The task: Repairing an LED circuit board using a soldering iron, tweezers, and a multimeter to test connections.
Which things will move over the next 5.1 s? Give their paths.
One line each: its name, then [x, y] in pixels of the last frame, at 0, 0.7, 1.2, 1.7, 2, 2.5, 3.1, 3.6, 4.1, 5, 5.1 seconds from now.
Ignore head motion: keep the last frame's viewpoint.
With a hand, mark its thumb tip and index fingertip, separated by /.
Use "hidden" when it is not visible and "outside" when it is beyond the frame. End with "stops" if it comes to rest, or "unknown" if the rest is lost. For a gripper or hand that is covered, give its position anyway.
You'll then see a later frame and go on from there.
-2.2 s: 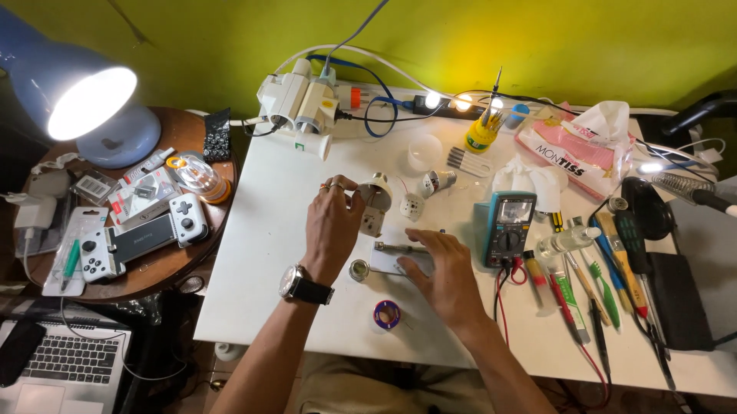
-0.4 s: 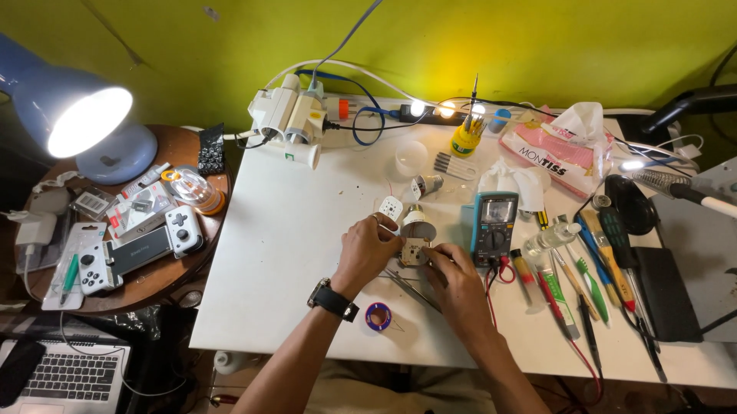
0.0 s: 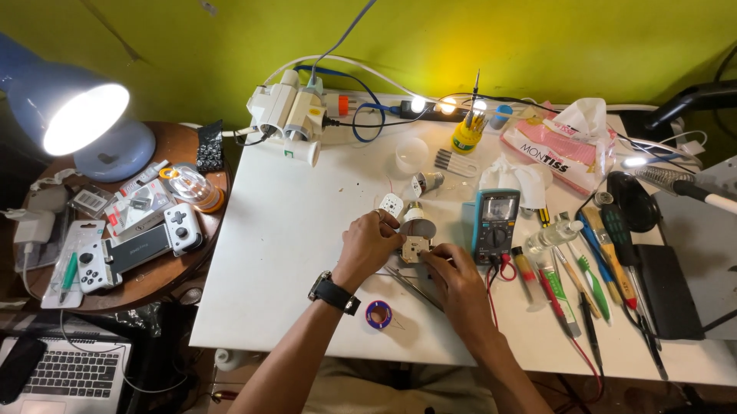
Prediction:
left hand: [408, 234]/[395, 229] [407, 236]/[395, 229] [383, 246]/[385, 235] [369, 251]/[373, 244] [368, 251]/[372, 245] [377, 252]/[379, 244] [377, 250]/[379, 244] [375, 251]/[378, 244] [375, 251]/[377, 243] [379, 252]/[383, 245] [380, 251]/[385, 245]
right hand: [428, 264]/[424, 257] [429, 263]/[424, 260] [430, 263]/[425, 260] [429, 265]/[424, 262] [430, 265]/[424, 262] [426, 264]/[436, 244] [427, 263]/[427, 251] stops

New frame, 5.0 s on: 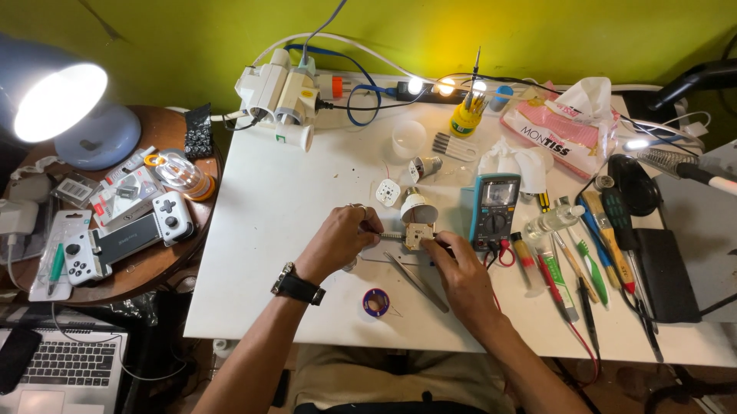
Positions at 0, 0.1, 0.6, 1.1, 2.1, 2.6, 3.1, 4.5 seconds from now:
right hand: [431, 253]/[428, 245] [431, 254]/[428, 243] [428, 256]/[441, 225] [428, 258]/[438, 225] [420, 259]/[431, 220] [417, 265]/[425, 231] [390, 242]/[393, 238] [383, 234]/[391, 240]

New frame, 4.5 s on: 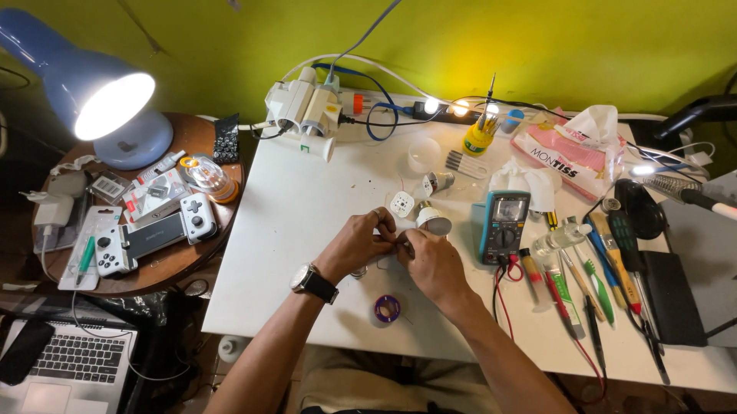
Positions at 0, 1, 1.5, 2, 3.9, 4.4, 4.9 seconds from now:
opened LED bulb with attached circuit board: [433, 223] [434, 224] [436, 224] [438, 237] stops
circuit board holder with spring clamp: [394, 247] [393, 246] [404, 255] [413, 255] stops
metal tweezers: [428, 293] [428, 293] [428, 293] [428, 293] [466, 275] [477, 278] [488, 289]
left hand: [394, 250]/[394, 231] [393, 248]/[393, 231] [397, 255]/[399, 234] [403, 245]/[404, 246] unknown
right hand: [397, 242]/[404, 248] [413, 248]/[410, 245] [414, 247]/[422, 237] [447, 266]/[459, 244] [484, 291]/[476, 281] [498, 292]/[488, 284] [494, 296]/[497, 285]

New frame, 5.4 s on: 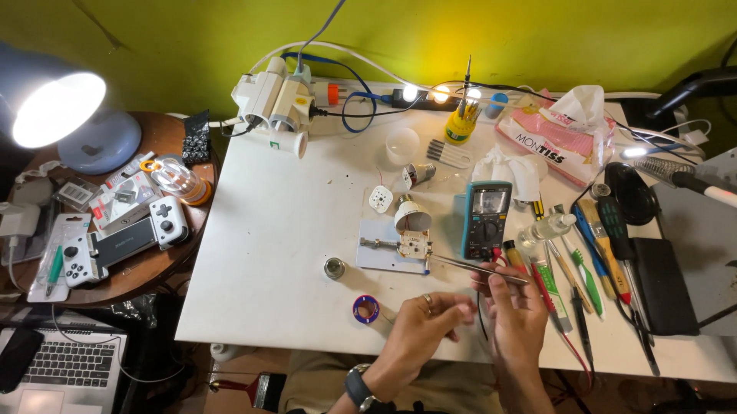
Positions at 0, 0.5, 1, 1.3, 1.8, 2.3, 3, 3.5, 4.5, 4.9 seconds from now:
metal tweezers: [480, 269] [470, 249] [469, 255] [467, 261] [427, 286] [410, 275] [384, 259] [381, 262] stops
purple solder wire spool: [365, 308] [365, 308] [365, 308] [365, 308] [365, 308] [365, 308] [365, 308] [400, 308] [448, 290] [448, 290]
left hand: [466, 306]/[471, 304] [380, 256]/[379, 240] [372, 254]/[370, 238] [377, 255]/[374, 238] [436, 297]/[428, 284] [411, 292]/[408, 282] [378, 270]/[386, 250] [377, 270]/[367, 254] [380, 276]/[372, 267] [381, 276]/[375, 267]
right hand: [494, 279]/[495, 269] [476, 255]/[494, 245] [473, 260]/[489, 251] [468, 272]/[484, 263] [430, 325]/[437, 302] [400, 339]/[413, 305] [398, 319]/[401, 291] [393, 317]/[401, 294] [440, 299]/[451, 278] [440, 298]/[452, 278]

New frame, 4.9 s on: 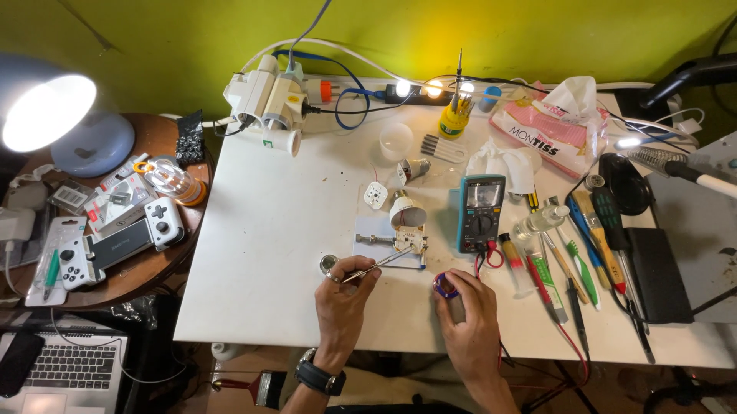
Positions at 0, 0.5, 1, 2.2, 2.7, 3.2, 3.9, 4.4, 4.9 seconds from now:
metal tweezers: [378, 265] [378, 265] [378, 264] [379, 266] [355, 270] [360, 275] [376, 274] [344, 290] [344, 290]
purple solder wire spool: [444, 286] [445, 287] [444, 287] [447, 287] [446, 287] [448, 287] [448, 287] [455, 285] [393, 282]
black and white soldering iron: [693, 177] [693, 177] [693, 177] [693, 177] [693, 177] [693, 177] [693, 177] [720, 177] [682, 328]
left hand: [377, 274]/[371, 265] [379, 274]/[377, 263] [373, 271]/[375, 261] [375, 272]/[377, 264] [353, 278]/[354, 269] [355, 286]/[351, 276] [363, 292]/[360, 277] [447, 306]/[479, 289] [407, 297]/[411, 273]
right hand: [436, 294]/[448, 274] [436, 295]/[448, 274] [436, 296]/[449, 274] [438, 298]/[451, 275] [435, 298]/[448, 277] [456, 298]/[473, 274] [625, 256]/[641, 248] [732, 180]/[736, 173] [680, 347]/[699, 342]

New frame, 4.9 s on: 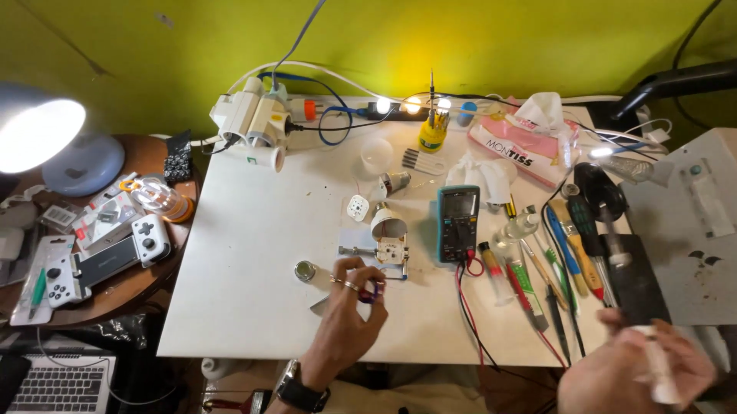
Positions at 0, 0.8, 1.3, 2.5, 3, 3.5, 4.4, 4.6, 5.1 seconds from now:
purple solder wire spool: [370, 291] [357, 269] [370, 299] [225, 306] [353, 272] [360, 264] [368, 293] stops
black and white soldering iron: [643, 328] [447, 325] [466, 322] [344, 264] [476, 315] [444, 320] [434, 324] [436, 323] [430, 320]
left hand: [381, 304]/[385, 281] [367, 267]/[374, 258] [380, 294]/[382, 286] [232, 289]/[229, 285] [358, 266]/[362, 255] [367, 260]/[368, 244] [374, 279]/[372, 279] [372, 276]/[370, 277] [372, 273]/[371, 280]
right hand: [637, 345]/[652, 340] [449, 334]/[449, 322] [466, 333]/[469, 319] [346, 273]/[346, 259] [473, 313]/[481, 304] [440, 323]/[442, 312] [426, 326]/[432, 314] stops

